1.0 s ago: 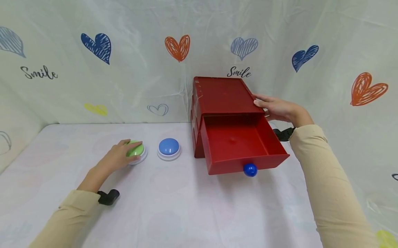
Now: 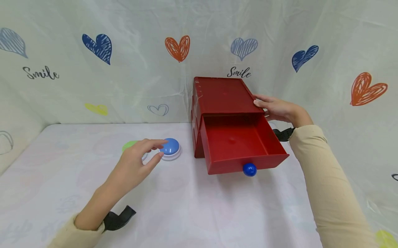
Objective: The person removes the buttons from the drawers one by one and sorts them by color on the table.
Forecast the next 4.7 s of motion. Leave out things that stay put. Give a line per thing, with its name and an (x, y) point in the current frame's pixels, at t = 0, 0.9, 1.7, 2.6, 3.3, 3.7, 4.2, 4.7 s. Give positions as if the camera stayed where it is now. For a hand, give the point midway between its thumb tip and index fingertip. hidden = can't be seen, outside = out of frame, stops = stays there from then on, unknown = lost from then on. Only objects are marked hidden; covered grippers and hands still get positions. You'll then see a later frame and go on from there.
red drawer with blue knob: (241, 144) (241, 144) (241, 144) (240, 142) (238, 137) (238, 136) (238, 134) (236, 133)
left hand: (161, 150) (221, 178) (250, 180) (251, 172) (247, 160) (248, 156) (248, 154) (244, 150)

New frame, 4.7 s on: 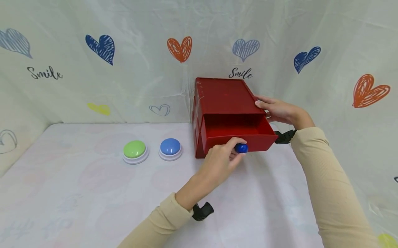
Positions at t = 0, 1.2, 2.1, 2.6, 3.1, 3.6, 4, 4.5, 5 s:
red drawer with blue knob: (238, 134) (234, 126) (232, 122) stops
left hand: (245, 151) (239, 134) (236, 127) (235, 125) (235, 125) (234, 125) (235, 126) (223, 142) (230, 141)

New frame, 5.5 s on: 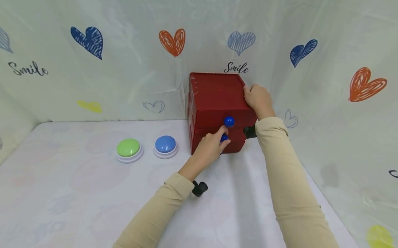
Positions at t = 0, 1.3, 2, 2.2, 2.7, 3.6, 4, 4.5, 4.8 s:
red drawer with blue knob: (224, 135) (223, 136) (223, 138) (223, 139) (224, 140) (225, 143) (225, 145) (226, 147) (227, 149)
left hand: (228, 140) (227, 140) (228, 144) (229, 146) (230, 150) (232, 158) (233, 161) (234, 167) (236, 172)

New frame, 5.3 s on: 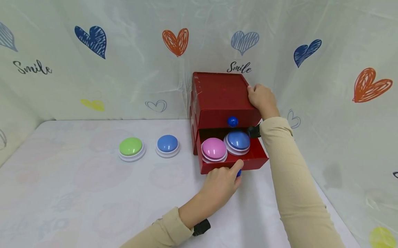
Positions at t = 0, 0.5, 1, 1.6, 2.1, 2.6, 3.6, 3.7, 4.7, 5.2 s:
pink button with white base: (214, 149) (214, 149) (214, 149) (214, 149) (214, 149) (214, 149) (214, 149) (214, 149) (218, 160) (219, 161)
left hand: (240, 178) (240, 181) (241, 187) (242, 192) (242, 195) (241, 195) (233, 179) (229, 175) (217, 169) (217, 169)

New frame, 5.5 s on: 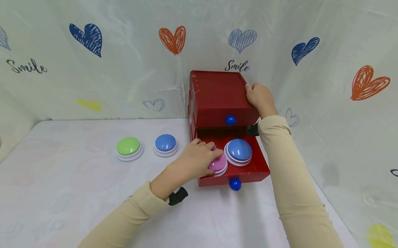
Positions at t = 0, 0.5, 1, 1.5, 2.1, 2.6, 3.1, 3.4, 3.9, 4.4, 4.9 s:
pink button with white base: (215, 161) (215, 161) (215, 161) (215, 161) (217, 158) (219, 152) (214, 148) (205, 147) (177, 144) (144, 143) (116, 145)
left hand: (217, 167) (218, 166) (217, 166) (218, 165) (221, 163) (223, 159) (219, 157) (209, 154) (180, 148) (144, 147) (117, 149)

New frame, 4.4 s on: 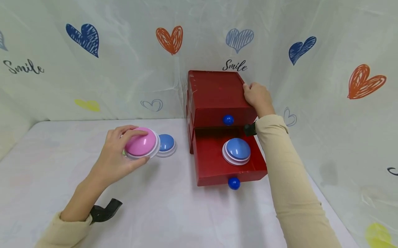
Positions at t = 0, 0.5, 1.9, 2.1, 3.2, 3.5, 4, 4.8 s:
pink button with white base: (142, 143) (113, 145) (88, 153) stops
left hand: (142, 147) (114, 149) (86, 153) (85, 154) (85, 154) (84, 153) (85, 153) (93, 143)

